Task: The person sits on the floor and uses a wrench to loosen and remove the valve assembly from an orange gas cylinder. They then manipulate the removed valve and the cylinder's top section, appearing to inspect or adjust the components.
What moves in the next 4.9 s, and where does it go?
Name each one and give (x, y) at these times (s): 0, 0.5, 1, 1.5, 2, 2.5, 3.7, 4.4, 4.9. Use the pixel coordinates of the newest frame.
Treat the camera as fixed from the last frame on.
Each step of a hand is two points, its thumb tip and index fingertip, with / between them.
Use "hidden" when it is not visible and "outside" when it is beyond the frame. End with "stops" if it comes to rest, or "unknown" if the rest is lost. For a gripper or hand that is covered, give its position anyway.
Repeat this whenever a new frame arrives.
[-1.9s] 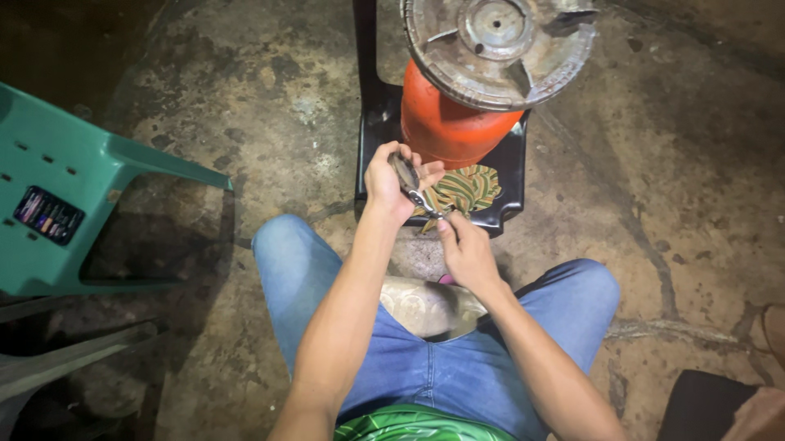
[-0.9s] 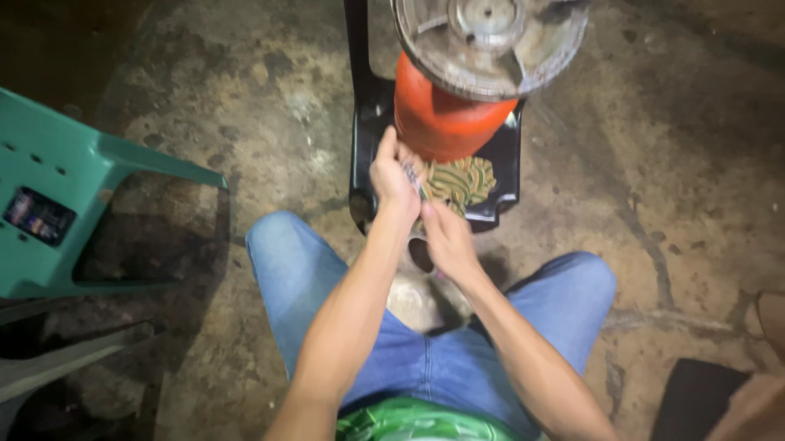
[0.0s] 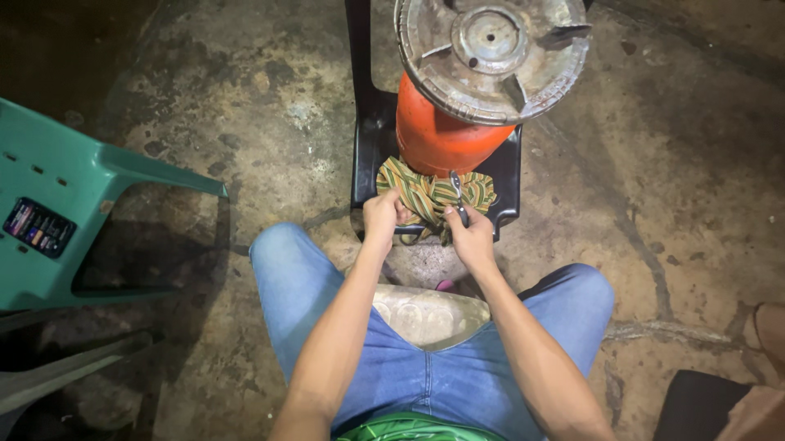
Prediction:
round dark metal burner cap: hidden hidden hidden hidden hidden hidden hidden (415, 272) (402, 249)
black and white toothbrush: (461, 208) (491, 202) (525, 191) (504, 198) (501, 226) (500, 280) (449, 287) (447, 278) (442, 294)
beige plastic stool: (427, 318) (427, 318) (427, 301) (438, 326) (422, 333) (435, 383) stops
left hand: (395, 188)/(400, 206) (421, 226)/(408, 228) (444, 269)/(430, 272) (465, 304)/(439, 307) (455, 324)/(441, 324) (430, 288)/(421, 286) (416, 275)/(412, 259) (416, 277)/(417, 273) (404, 243)/(402, 230)
right hand: (449, 210)/(449, 216) (482, 200)/(476, 207) (513, 190)/(506, 194) (496, 195)/(497, 198) (495, 220)/(494, 227) (494, 272)/(493, 280) (447, 285)/(448, 282) (443, 275)/(445, 278) (428, 285)/(425, 289)

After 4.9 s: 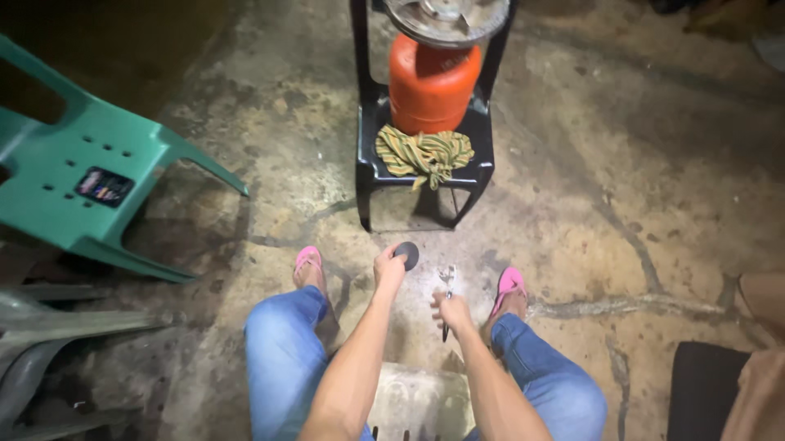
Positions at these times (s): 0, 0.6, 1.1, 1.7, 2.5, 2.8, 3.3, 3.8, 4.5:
round dark metal burner cap: (406, 255) (404, 243) (401, 264) (388, 269) (405, 275) (400, 280) (401, 285) (403, 299) (406, 287)
black and white toothbrush: (448, 301) (397, 394) (392, 386) (419, 310) (447, 275) (412, 308) (430, 310) (442, 313) (417, 328)
beige plastic stool: (421, 410) (402, 440) (411, 429) (413, 387) (420, 414) stops
left hand: (408, 248)/(406, 235) (402, 242)/(404, 229) (398, 258)/(405, 249) (382, 265)/(388, 252) (404, 256)/(401, 257) (384, 257)/(411, 259) (390, 264)/(410, 266) (395, 276)/(415, 282) (395, 266)/(419, 272)
right hand: (433, 292)/(431, 296) (390, 412)/(390, 418) (387, 402)/(394, 406) (411, 315)/(417, 317) (438, 281)/(435, 286) (418, 314)/(420, 308) (430, 316)/(437, 313) (443, 318)/(447, 313) (419, 336)/(421, 328)

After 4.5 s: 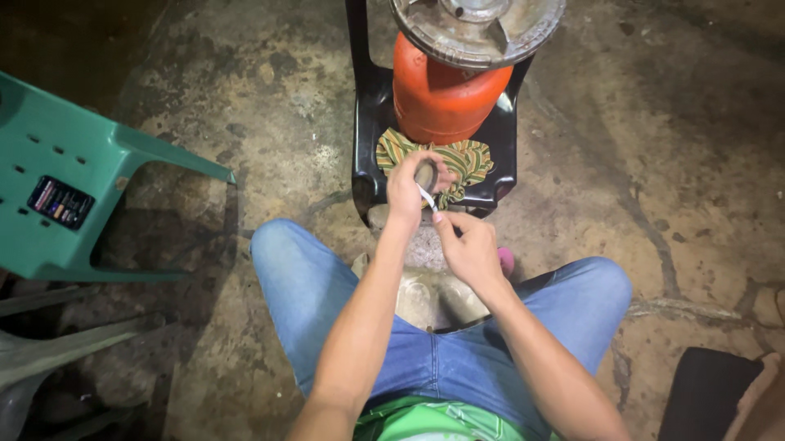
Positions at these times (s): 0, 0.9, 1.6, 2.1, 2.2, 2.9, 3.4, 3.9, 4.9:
black and white toothbrush: (437, 212) (458, 184) (452, 204) (448, 201) (457, 190) (461, 189) (439, 205) (448, 196) (456, 192)
left hand: (413, 153)/(437, 159) (415, 140)/(439, 143) (422, 163)/(446, 167) (420, 157)/(446, 164) (421, 156)/(443, 161) (422, 142)/(443, 151) (415, 135)/(433, 143) stops
right hand: (440, 217)/(440, 214) (457, 192)/(462, 186) (451, 205)/(456, 203) (448, 203)/(450, 205) (453, 196)/(455, 199) (455, 195)/(462, 193) (434, 212)/(444, 216) (445, 202)/(450, 198) (449, 202)/(457, 197)

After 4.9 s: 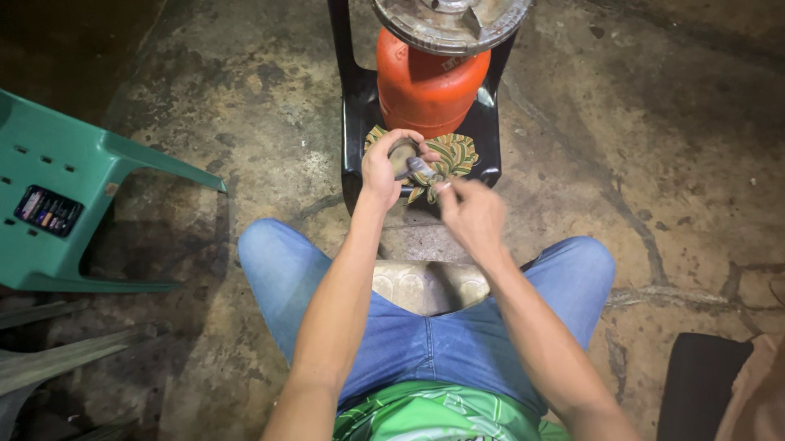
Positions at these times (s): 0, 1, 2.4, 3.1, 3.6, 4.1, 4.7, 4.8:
round dark metal burner cap: (404, 158) (416, 175) (416, 181) (407, 147) (399, 155) (420, 180) stops
black and white toothbrush: (439, 181) (449, 152) (451, 167) (424, 198) (436, 184) (448, 178) (449, 177) (464, 169)
left hand: (397, 130)/(417, 137) (395, 144)/(430, 147) (412, 152)/(434, 168) (393, 126)/(416, 127) (389, 133)/(409, 131) (396, 133)/(440, 165) (393, 136)/(440, 168) (389, 135)/(438, 166)
right hand: (433, 191)/(441, 186) (443, 163)/(440, 160) (462, 172)/(464, 165) (430, 200)/(428, 219) (448, 185)/(432, 197) (444, 169)/(462, 174) (444, 166)/(458, 171) (455, 160)/(467, 168)

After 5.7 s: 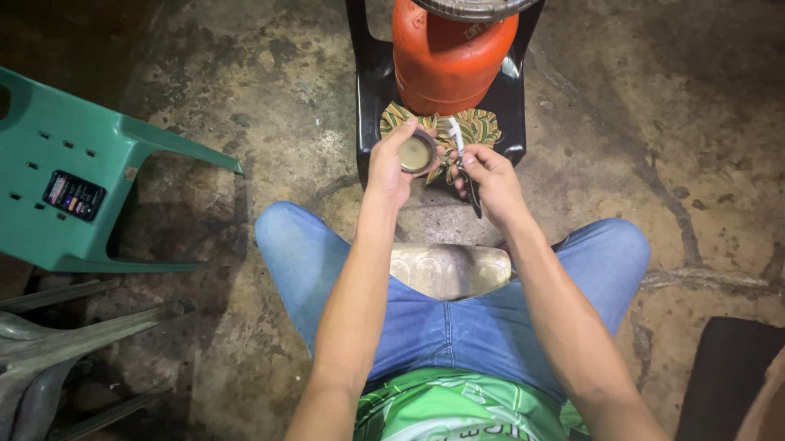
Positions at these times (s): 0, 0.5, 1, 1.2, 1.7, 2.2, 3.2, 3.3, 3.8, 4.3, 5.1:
round dark metal burner cap: (415, 152) (420, 141) (430, 144) (422, 133) (421, 126) (428, 128) (431, 140) (428, 140) (424, 140) (426, 141) (431, 137)
black and white toothbrush: (465, 167) (455, 160) (458, 146) (459, 153) (451, 170) (446, 179) (455, 171) (455, 171) (454, 171) (452, 178) (460, 169)
left hand: (409, 121)/(422, 124) (418, 114)/(423, 116) (432, 116)/(433, 120) (421, 107)/(425, 111) (414, 96)/(421, 100) (420, 97)/(430, 103) (423, 110)/(429, 112) (422, 109)/(428, 112) (419, 111)/(426, 115) (419, 111)/(429, 117) (428, 105)/(438, 112)
right hand: (466, 154)/(455, 159) (453, 157)/(443, 174) (456, 145)/(453, 155) (456, 149)/(457, 158) (446, 158)/(449, 172) (442, 172)/(441, 184) (449, 153)/(445, 158) (449, 155)/(447, 159) (446, 157)/(445, 156) (442, 168)/(442, 170) (451, 156)/(448, 164)

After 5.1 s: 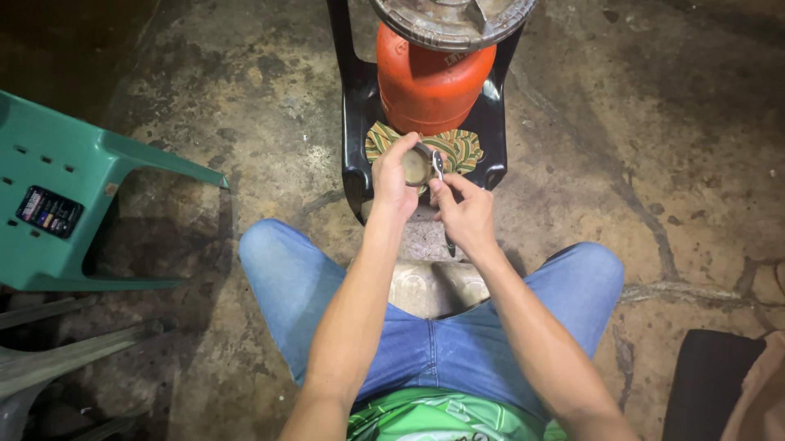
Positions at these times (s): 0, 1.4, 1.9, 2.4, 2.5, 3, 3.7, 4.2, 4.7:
round dark metal burner cap: (415, 165) (432, 175) (418, 165) (423, 173) (418, 170) (412, 162) stops
black and white toothbrush: (443, 196) (472, 183) (452, 204) (451, 179) (449, 180) (447, 188) (444, 199) (438, 205) (438, 205)
left hand: (411, 135)/(421, 141) (418, 124)/(439, 134) (407, 137)/(416, 139) (421, 146)/(426, 145) (416, 143)/(422, 145) (408, 135)/(414, 139) stops
right hand: (434, 184)/(431, 191) (448, 173)/(446, 180) (452, 181)/(431, 198) (452, 170)/(446, 195) (450, 173)/(447, 199) (447, 180)/(449, 200) (444, 189)/(434, 212) (441, 190)/(431, 215) (442, 195)/(434, 219)

